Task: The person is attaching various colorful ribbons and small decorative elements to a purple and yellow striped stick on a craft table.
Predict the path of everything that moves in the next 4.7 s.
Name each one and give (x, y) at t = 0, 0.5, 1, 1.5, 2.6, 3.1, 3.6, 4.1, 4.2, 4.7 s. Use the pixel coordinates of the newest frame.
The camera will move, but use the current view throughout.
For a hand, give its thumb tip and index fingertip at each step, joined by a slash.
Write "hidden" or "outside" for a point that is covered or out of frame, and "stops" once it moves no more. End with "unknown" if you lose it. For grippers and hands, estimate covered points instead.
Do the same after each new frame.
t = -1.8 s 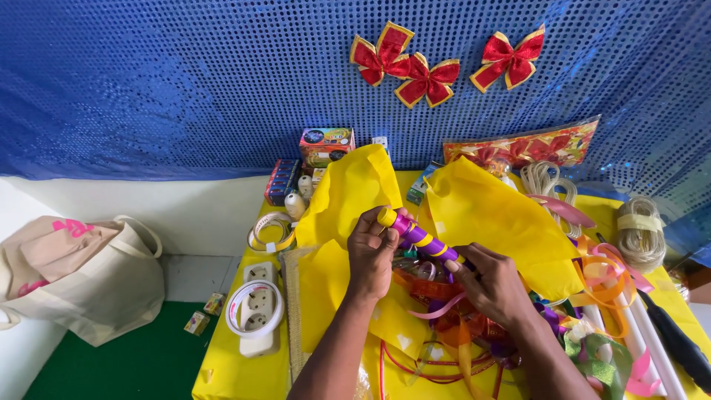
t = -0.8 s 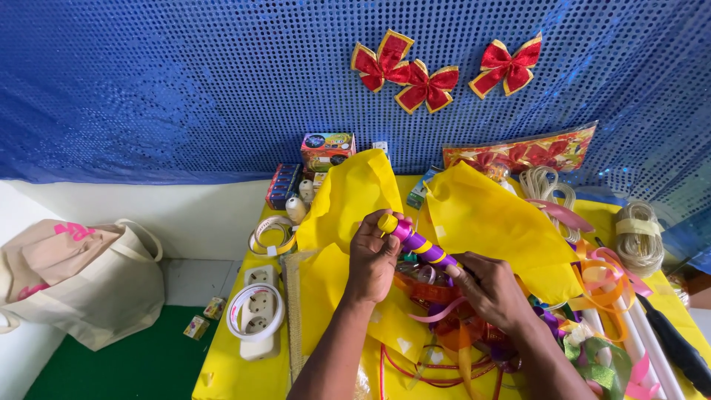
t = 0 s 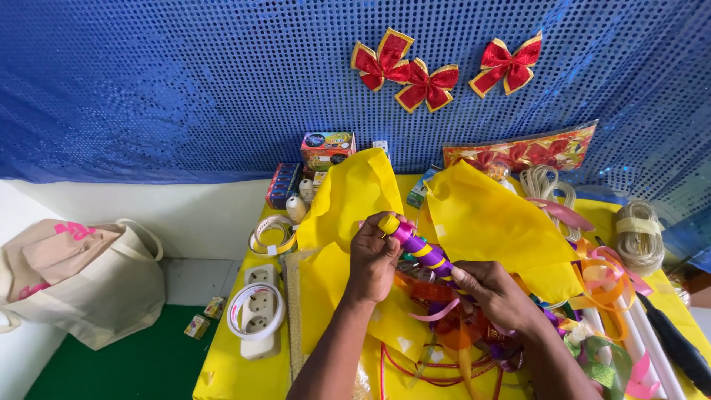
purple and yellow striped stick: (423, 250) (423, 240) (422, 247) (419, 248) (417, 238) (415, 237) (416, 238) (414, 240) (414, 241) (410, 234)
left hand: (392, 241)/(393, 216) (384, 227)/(380, 207) (381, 236)/(371, 213) (381, 235)/(366, 218) (383, 232)/(382, 212) (387, 227)/(381, 208) (377, 223)/(374, 217) (374, 220)/(367, 204) (373, 219)/(371, 209) (379, 227)/(376, 213)
right hand: (451, 272)/(459, 302) (450, 268)/(455, 247) (447, 273)/(445, 261) (443, 279)/(451, 251) (456, 263)/(457, 251) (454, 263)/(447, 266) (445, 272)/(449, 251) (445, 274)/(442, 261) (445, 273)/(442, 254) (455, 260)/(450, 248)

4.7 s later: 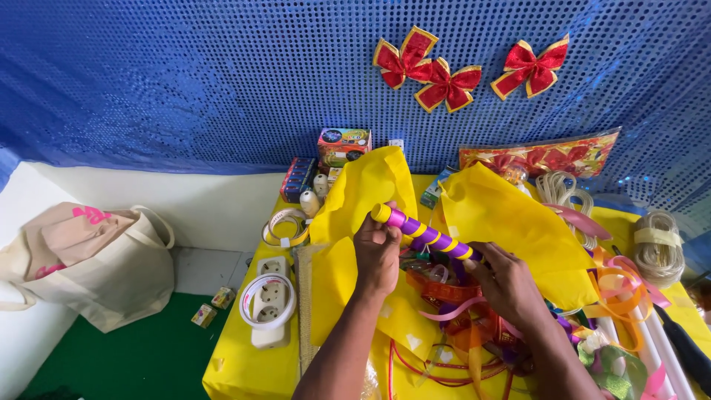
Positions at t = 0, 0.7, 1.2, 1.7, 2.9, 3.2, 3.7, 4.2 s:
purple and yellow striped stick: (425, 233) (426, 234) (406, 221) (421, 221) (424, 218) (402, 217) (397, 217) (428, 250)
left hand: (395, 225)/(392, 210) (388, 229)/(386, 208) (336, 209)/(338, 201) (367, 208)/(365, 191) (381, 211)/(387, 199) (355, 207)/(364, 197) (348, 205)/(360, 195) (396, 213)/(405, 207)
right hand: (469, 261)/(464, 249) (464, 264)/(469, 237) (508, 238)/(493, 219) (506, 237)/(496, 224) (510, 218)/(494, 221) (503, 209)/(477, 215) (492, 231)/(481, 233) (477, 252)/(462, 247)

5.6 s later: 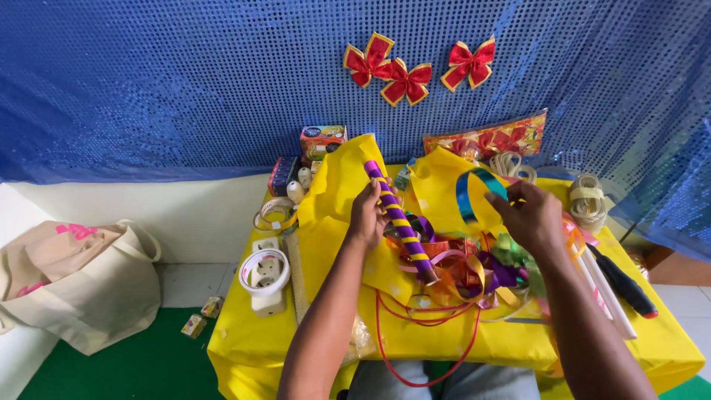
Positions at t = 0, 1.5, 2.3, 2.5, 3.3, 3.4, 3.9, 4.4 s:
purple and yellow striped stick: (399, 220) (368, 231) stops
shiny teal-green ribbon: (469, 184) (453, 193) stops
tangle of colorful ribbons: (464, 264) (464, 264) (464, 264) (446, 266) stops
left hand: (373, 178)/(388, 179) (356, 188)/(371, 189) (358, 189)/(370, 190) (358, 188)/(372, 188) (358, 191)/(372, 190) stops
right hand: (488, 197)/(506, 200) (401, 223)/(396, 223) (420, 214)/(417, 212) (425, 234)/(422, 231) (427, 229)/(427, 232) (427, 228)/(426, 230) (432, 221)/(428, 221) (429, 220)/(422, 215)

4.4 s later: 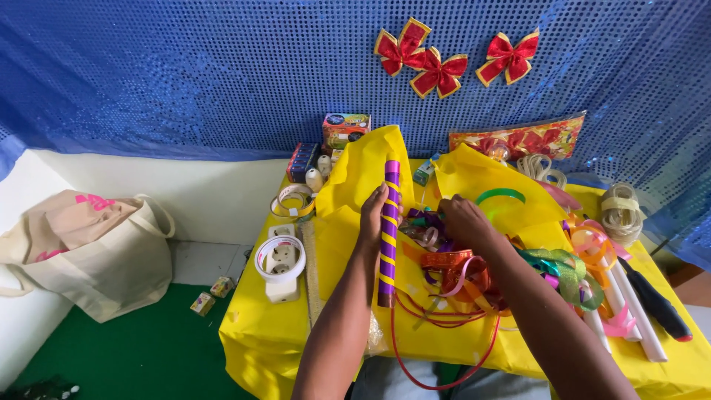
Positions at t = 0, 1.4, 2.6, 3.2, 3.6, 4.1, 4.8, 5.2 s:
tangle of colorful ribbons: (462, 270) (462, 270) (462, 270) (462, 270) (462, 270) (464, 276) (482, 268) (468, 280)
small green ribbon piece with loop: hidden (428, 211) (435, 210) (460, 184) (445, 213) (448, 221) stops
right hand: (448, 220)/(441, 215) (435, 206)/(433, 207) (435, 215)/(433, 206) (463, 181)/(461, 179) (443, 208)/(446, 207) (444, 247)/(446, 234) (440, 280)/(434, 274) (467, 271)/(468, 267)

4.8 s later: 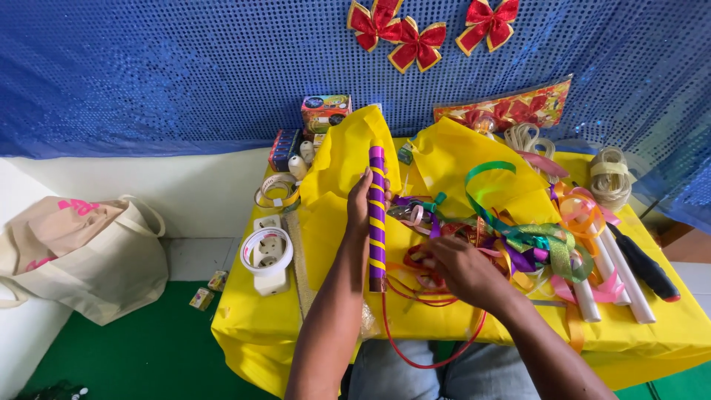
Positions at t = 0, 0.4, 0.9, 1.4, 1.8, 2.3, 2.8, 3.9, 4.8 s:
purple and yellow striped stick: (377, 217) (377, 217) (378, 217) (377, 215) (376, 216) (373, 214) (396, 196) (377, 212) (513, 126)
yellow fabric sheet with tape patches: (328, 238) (328, 238) (328, 238) (328, 238) (328, 238) (328, 238) (328, 238) (328, 238) (413, 206)
tangle of colorful ribbons: (472, 244) (459, 257) (455, 253) (452, 250) (458, 250) (461, 247) (478, 252) stops
left hand: (367, 169)/(385, 170) (367, 170)/(385, 171) (367, 168)/(385, 170) (367, 168)/(385, 170) (366, 168)/(383, 170) (362, 167)/(381, 166) (373, 151)/(385, 156) (351, 53)/(379, 48) (396, 269)/(409, 246)
right hand: (430, 259)/(424, 254) (458, 248)/(459, 244) (465, 233)/(465, 230) (465, 226)/(467, 226) (475, 227)/(470, 220) (481, 221)/(471, 207) (433, 221)/(424, 205) (374, 265)/(401, 244) (488, 198)/(488, 179)

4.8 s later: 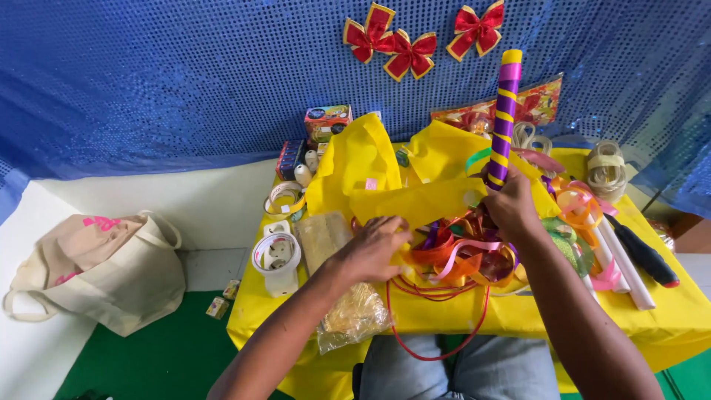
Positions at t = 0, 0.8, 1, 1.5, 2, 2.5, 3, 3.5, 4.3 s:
purple and yellow striped stick: (503, 124) (493, 122) (511, 112) (504, 133) (385, 190) (373, 177) (369, 178) (371, 198) (349, 204)
yellow fabric sheet with tape patches: (411, 206) (407, 171) (416, 151) (416, 146) (409, 153) stops
tangle of colorful ribbons: (467, 249) (467, 249) (467, 249) (467, 249) (467, 249) (467, 249) (451, 246) (442, 233) (442, 233)
small green ribbon piece with loop: hidden hidden hidden hidden hidden hidden (428, 225) (444, 206) (442, 208)
left hand: (398, 267)/(409, 244) (382, 158)/(383, 160) (403, 117)/(404, 113) (417, 169)/(416, 145) (399, 174)/(399, 172) (385, 162)/(390, 154) (380, 164)/(385, 156) (356, 171)/(366, 174) (340, 183)/(354, 174)
right hand: (484, 194)/(483, 177) (462, 184)/(475, 175) (471, 181)/(484, 174) (475, 196)/(483, 191) (405, 230)/(389, 241) (405, 261)/(403, 255) (437, 228)/(426, 223) (455, 197)/(450, 192) (452, 211)/(451, 206)

